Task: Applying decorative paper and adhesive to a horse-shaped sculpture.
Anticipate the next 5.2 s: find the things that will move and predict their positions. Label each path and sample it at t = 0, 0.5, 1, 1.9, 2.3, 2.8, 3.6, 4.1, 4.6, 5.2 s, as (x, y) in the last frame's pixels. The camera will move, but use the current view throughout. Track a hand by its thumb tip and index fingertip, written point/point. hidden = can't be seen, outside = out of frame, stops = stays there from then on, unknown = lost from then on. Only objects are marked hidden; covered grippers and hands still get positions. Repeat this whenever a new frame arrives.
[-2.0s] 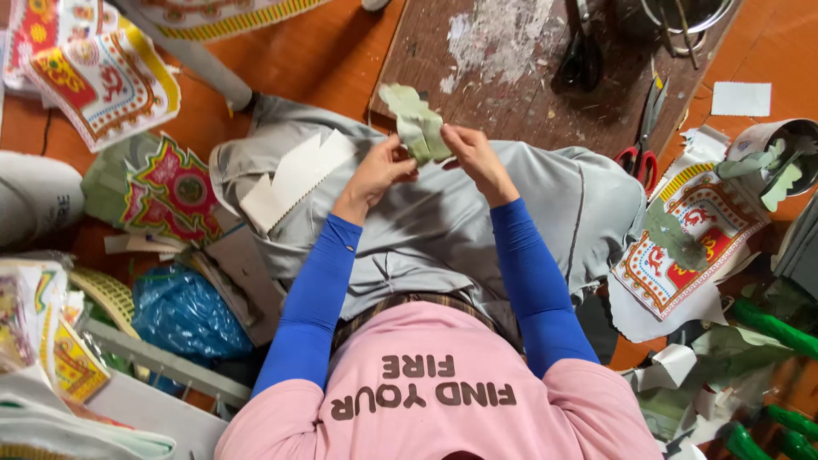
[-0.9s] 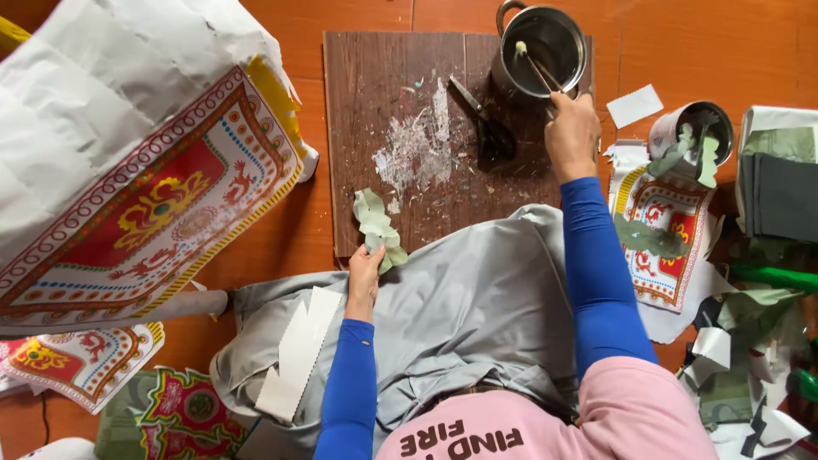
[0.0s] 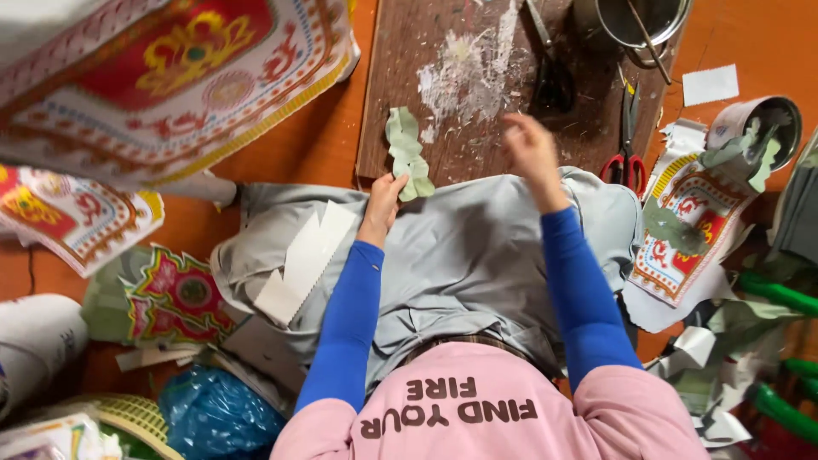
green paper cutout: (408, 153) (401, 158) (399, 154) (403, 153) (407, 149) (405, 153) (428, 170) (265, 76) (218, 59) (197, 48)
wooden glue stick with padded tip: (501, 86) (413, 147) (432, 179) (463, 187) (430, 174) (537, 49) (627, 5) stops
left hand: (406, 173)/(413, 172) (409, 176)/(413, 175) (404, 174)/(408, 176) (407, 177)/(413, 174) (409, 177)/(418, 177) (408, 180)/(417, 179) (409, 182)/(427, 175) (280, 161)/(283, 145) (294, 124)/(277, 98) (294, 97)/(289, 85)
right hand: (509, 128)/(503, 117) (451, 171)/(442, 155) (475, 201)/(459, 190) (506, 220)/(492, 205) (474, 198)/(452, 183) (559, 95)/(552, 71) (449, 137)/(423, 118) (295, 48)/(299, 48) (268, 37)/(269, 31) (250, 9)/(233, 5)

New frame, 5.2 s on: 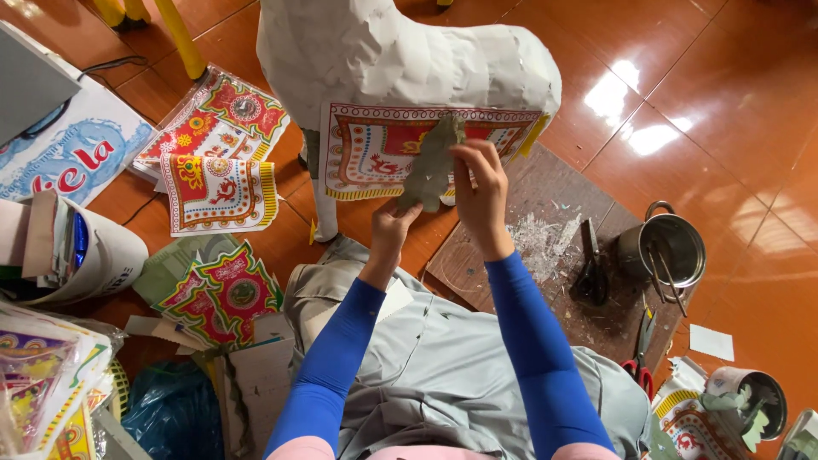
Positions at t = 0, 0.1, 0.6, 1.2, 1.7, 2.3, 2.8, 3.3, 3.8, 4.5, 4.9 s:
green paper cutout: (432, 164) (435, 162) (441, 144) (453, 141) (453, 141) (486, 97) hidden hidden hidden hidden hidden
white paper horse sculpture: (409, 84) (409, 84) (409, 84) (409, 84) (441, 73) (446, 33) (432, 11) (384, 5) (307, 13) (304, 14) (330, 92)
left hand: (418, 204)/(418, 195) (418, 204)/(420, 200) (405, 201)/(396, 181) (390, 200)/(386, 193) (338, 212)/(337, 217) (402, 202)/(388, 190) (455, 220)/(449, 219) (362, 220)/(363, 227) (321, 176)/(286, 155) (325, 181)/(309, 169) (300, 176)/(283, 158)
right hand: (459, 157)/(452, 150) (460, 141)/(453, 131) (442, 182)/(433, 168) (438, 199)/(422, 199) (461, 287)/(461, 289) (436, 251)/(429, 254) (390, 103)/(413, 75) (416, 100)/(422, 76) (445, 87)/(446, 74) (471, 55)/(469, 63) (482, 126)/(502, 106)

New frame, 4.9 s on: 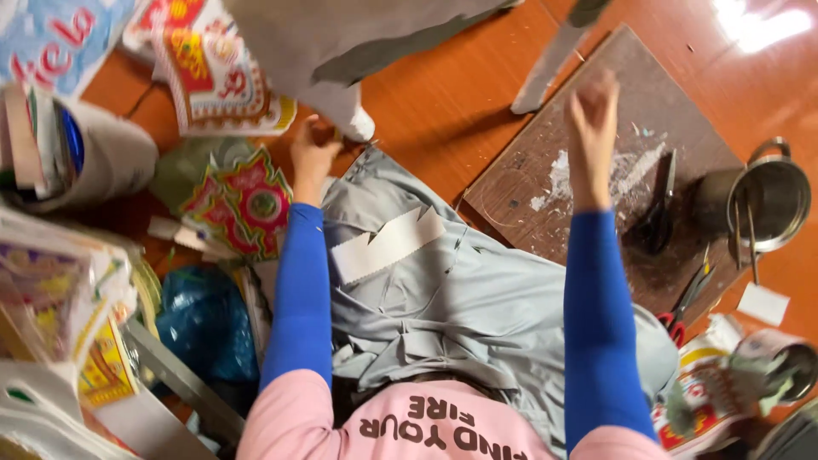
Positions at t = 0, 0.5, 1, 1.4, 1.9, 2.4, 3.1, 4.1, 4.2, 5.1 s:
wooden glue stick with padded tip: (738, 235) (738, 235) (738, 235) (738, 235) (738, 235) (738, 235) (738, 235) (738, 235) (738, 235) (694, 224)
red and white printed saddle paper: (227, 83) (223, 32) (245, 24) (128, 97) (635, 325) (666, 373) (654, 363) (655, 314) (645, 296) (559, 222)
left hand: (337, 138)/(318, 116) (236, 72)/(199, 78) (244, 67)/(221, 71) (190, 122)/(176, 116) (608, 328)/(624, 324) (613, 335)/(631, 330) (609, 325)/(622, 322) (595, 257)/(610, 248) (552, 215)/(560, 205) (475, 182)/(475, 167)
right hand: (571, 95)/(601, 67) (578, 233)/(573, 226) (585, 250)/(581, 244) (534, 245)/(524, 241) outside outside outside outside/(395, 408) (477, 335)/(476, 308) (663, 260)/(677, 248)

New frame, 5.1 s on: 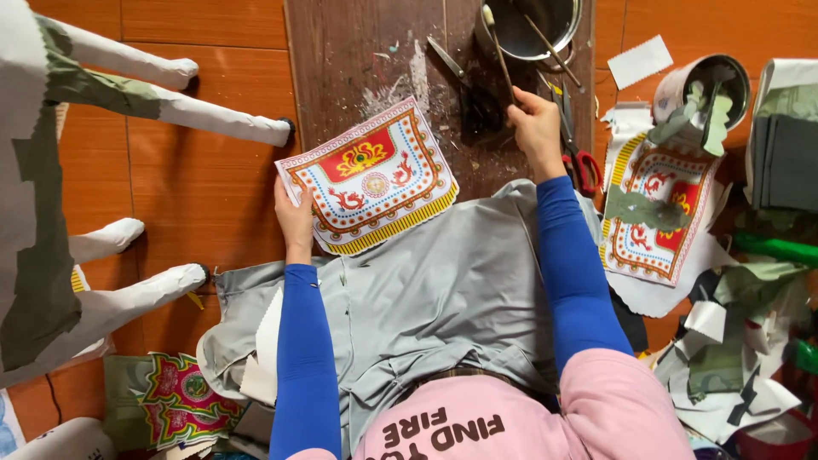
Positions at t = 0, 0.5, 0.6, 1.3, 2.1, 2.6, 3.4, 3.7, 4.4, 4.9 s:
wooden glue stick with padded tip: (501, 56) (503, 78) (506, 73) (521, 47) stops
red and white printed saddle paper: (371, 176) (387, 153) (381, 154) (193, 315) (218, 320) stops
printed saddle paper with green patch: (652, 210) (652, 210) (652, 210) (652, 210) (652, 210) (663, 233) (642, 323) (637, 326) (633, 330) (643, 343)
rounded white paper sheet: (665, 289) (665, 289) (665, 289) (665, 289) (665, 289) (659, 311) (674, 261) (659, 254) (630, 254) (643, 261)
left hand: (307, 186)/(296, 173) (346, 205)/(316, 181) (338, 207)/(317, 188) (144, 393)/(125, 383) unknown
right hand: (510, 107)/(514, 84) (521, 81)/(509, 81) (523, 83)/(515, 75) (561, 91)/(555, 80) (632, 233)/(629, 229) (607, 257)/(606, 255) (580, 327)/(583, 321) (584, 328)/(587, 322) (604, 298)/(603, 295) (613, 301)/(621, 292)

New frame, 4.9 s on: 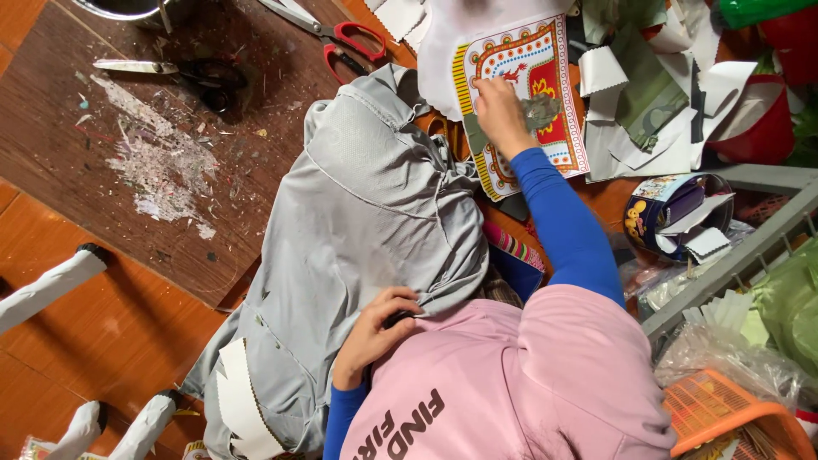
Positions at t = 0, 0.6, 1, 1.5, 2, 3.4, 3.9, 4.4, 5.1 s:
wooden glue stick with padded tip: (134, 23) (134, 23) (134, 23) (134, 23) (134, 23) (91, 109) (84, 116) (138, 360) outside
printed saddle paper with green patch: (524, 109) (493, 122) stops
serrated white and yellow paper strip: (243, 400) (243, 400) (243, 400) (243, 400) (243, 400) outside (195, 441) (197, 452) outside
rounded white paper sheet: (460, 38) (501, 11) (475, 15) (446, 20) stops
left hand: (413, 325)/(418, 312) (424, 336)/(438, 307) (422, 330)/(431, 289) (413, 322)/(419, 286) (393, 315)/(390, 289) outside outside outside outside
right hand: (479, 99)/(476, 84) (463, 50)/(455, 23) (448, 57)/(440, 30) (416, 96)/(399, 72) (323, 91)/(311, 76) (147, 116)/(131, 113) (156, 135)/(153, 141) (234, 325)/(208, 321) (272, 419)/(246, 432)

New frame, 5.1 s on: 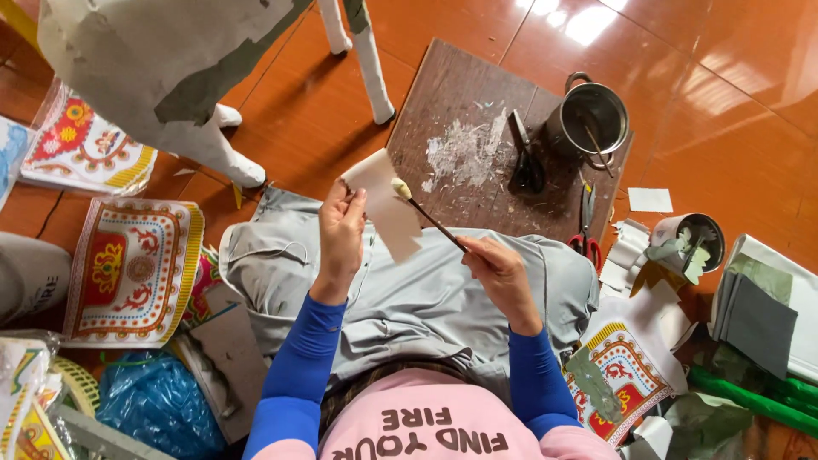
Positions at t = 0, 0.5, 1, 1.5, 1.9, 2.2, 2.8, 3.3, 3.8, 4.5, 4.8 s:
wooden glue stick with padded tip: (429, 217) (415, 201) (456, 155) (446, 165) (555, 132) (610, 115) (591, 160) stops
serrated white and yellow paper strip: (383, 202) (413, 200) (414, 191) (411, 193) (402, 184) (406, 200) (432, 223) (392, 227) (349, 180) (333, 205) (311, 152)
left hand: (362, 190)/(367, 174) (393, 190)/(397, 162) (399, 179)/(403, 150) (390, 179)/(400, 182) (382, 171)/(397, 169) (396, 197)/(401, 203) (419, 246)/(427, 212) (370, 259)/(379, 215) (320, 228)/(316, 174) (303, 218)/(313, 165) (272, 191)/(301, 166)
right hand: (467, 257)/(459, 238) (458, 242)/(448, 224) (446, 212)/(445, 196) (468, 217)/(468, 205) (512, 204)/(509, 191) (603, 151)/(603, 140) (437, 185)/(414, 170) (371, 157)/(367, 167) (324, 146)/(316, 136) (254, 127)/(248, 120) (231, 95)/(239, 94)

